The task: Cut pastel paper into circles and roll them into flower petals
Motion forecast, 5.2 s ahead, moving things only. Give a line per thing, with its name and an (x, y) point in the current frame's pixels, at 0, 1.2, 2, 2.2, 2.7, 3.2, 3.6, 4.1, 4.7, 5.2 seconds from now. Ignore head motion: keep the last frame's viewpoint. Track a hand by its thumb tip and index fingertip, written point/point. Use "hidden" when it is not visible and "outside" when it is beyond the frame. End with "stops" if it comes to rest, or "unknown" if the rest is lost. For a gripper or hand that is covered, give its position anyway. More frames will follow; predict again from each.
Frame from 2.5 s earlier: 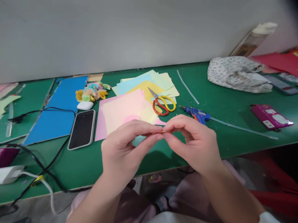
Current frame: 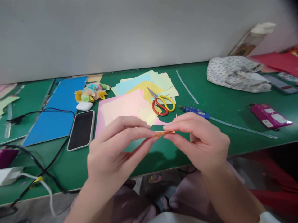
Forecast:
peach folded paper petal: (165, 133) (162, 130) (163, 134) (163, 134) (158, 134) (154, 127) (155, 125) (156, 125) (155, 124) (153, 123)
left hand: (149, 136)/(156, 135) (151, 133)/(153, 133) (150, 135)/(156, 136) (152, 135)/(156, 137) (160, 139)/(160, 125) (153, 130)/(141, 104) (152, 125)/(139, 105) (154, 126)/(143, 101) (155, 125)/(137, 103) (158, 128)/(140, 97)
right hand: (165, 132)/(162, 134) (163, 132)/(162, 132) (162, 134)/(160, 137) (162, 133)/(160, 138) (163, 130)/(162, 137) (158, 129)/(160, 132) (156, 128)/(159, 129) (155, 128)/(159, 131) (157, 128)/(160, 130) (157, 126)/(159, 127)

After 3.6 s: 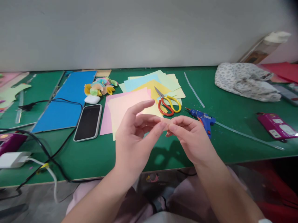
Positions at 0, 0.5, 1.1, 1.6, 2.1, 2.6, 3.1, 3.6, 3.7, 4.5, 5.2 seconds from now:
peach folded paper petal: (166, 123) (166, 123) (165, 122) (163, 121) (160, 121) (163, 119) (163, 120) (166, 121) (165, 120) (165, 124) (166, 121)
left hand: (163, 123)/(153, 102) (164, 124)/(156, 99) (165, 123)/(151, 99) (167, 127)/(153, 95) (166, 127)/(155, 98) (163, 128)/(152, 97) (166, 127)/(154, 98) (167, 128)/(159, 102) (165, 127)/(156, 101) (165, 129)/(164, 103) (164, 122)/(163, 111)
right hand: (166, 126)/(169, 128) (164, 126)/(168, 129) (166, 126)/(169, 129) (166, 124)/(168, 126) (165, 125)/(166, 128) (169, 122)/(170, 124) (169, 124)/(169, 126) (173, 125)/(174, 128) (180, 122)/(180, 124) (168, 124)/(168, 127) (167, 123)/(168, 121)

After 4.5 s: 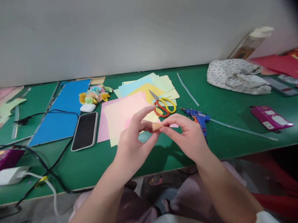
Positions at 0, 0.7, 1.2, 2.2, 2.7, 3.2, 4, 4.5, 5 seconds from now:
peach folded paper petal: (157, 127) (158, 123) (161, 120) (165, 116) (164, 121) (170, 124) (173, 130) (165, 131) (171, 126)
left hand: (158, 131)/(154, 107) (156, 125)/(154, 115) (157, 129)/(148, 106) (160, 140)/(143, 101) (161, 145)/(150, 106) (157, 139)/(155, 115) (168, 142)/(177, 125) (161, 137)/(170, 127) (158, 134)/(163, 126)
right hand: (160, 126)/(160, 129) (160, 125)/(160, 124) (171, 121)/(167, 125) (175, 120)/(172, 124) (173, 123)/(170, 127) (176, 122)/(172, 127) (172, 127)/(170, 132) (171, 130)/(166, 133) (173, 124)/(173, 129)

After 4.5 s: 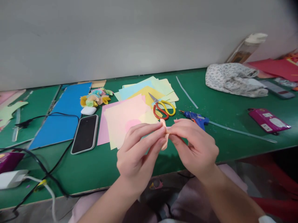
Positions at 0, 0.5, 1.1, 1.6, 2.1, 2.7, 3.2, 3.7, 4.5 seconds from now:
peach folded paper petal: (164, 134) (170, 128) (173, 131) (173, 128) (177, 129) (175, 121) (174, 123) (174, 131) (173, 135)
left hand: (160, 140)/(168, 130) (157, 137)/(162, 129) (155, 145)/(172, 136) (157, 150)/(175, 136) (162, 155)/(185, 138) (170, 151)/(173, 131) (175, 149)/(170, 134) (182, 154)/(173, 135) (178, 159)/(174, 134)
right hand: (170, 132)/(165, 136) (172, 127)/(172, 132) (174, 126)/(173, 131) (176, 125)/(176, 129) (176, 126)/(176, 132) (178, 121)/(178, 124) (179, 125)/(179, 129) (179, 132)/(178, 135) (185, 137)/(179, 139)

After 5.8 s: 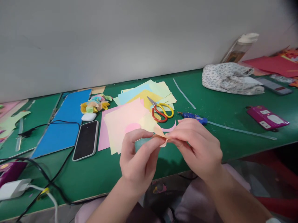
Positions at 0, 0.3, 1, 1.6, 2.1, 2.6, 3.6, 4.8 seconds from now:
peach folded paper petal: (162, 136) (161, 138) (157, 140) (156, 140) (158, 143) (159, 143) (159, 138) (158, 142)
left hand: (154, 141)/(163, 141) (151, 143)/(160, 141) (161, 140)/(160, 139) (156, 139)/(156, 140) (154, 144)/(157, 147) (156, 142)/(159, 147) (154, 139)/(156, 141) (162, 139)/(158, 139)
right hand: (170, 136)/(166, 140) (169, 136)/(166, 142) (163, 138)/(158, 138) (167, 135)/(162, 136) (163, 142)/(162, 143) (162, 140)/(158, 139) (162, 138)/(158, 135) (163, 138)/(160, 137)

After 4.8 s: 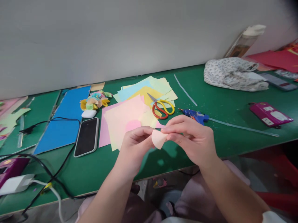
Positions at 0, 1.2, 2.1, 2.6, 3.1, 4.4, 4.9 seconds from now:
peach folded paper petal: (159, 139) (120, 127) stops
pink paper circle: (133, 125) (133, 125) (137, 127) (186, 107) (198, 102) (201, 108) (200, 108)
left hand: (162, 136)/(159, 136) (120, 126)/(115, 123) (139, 133)/(137, 127) (172, 114)/(173, 113) (198, 114)/(195, 84) (195, 113)/(196, 79) (199, 114)/(189, 81)
right hand: (164, 135)/(161, 134) (199, 112)/(192, 113) (188, 116)/(181, 118) (184, 117)/(181, 99) (196, 109)/(200, 110) (197, 110)/(207, 99) (197, 111)/(208, 100)

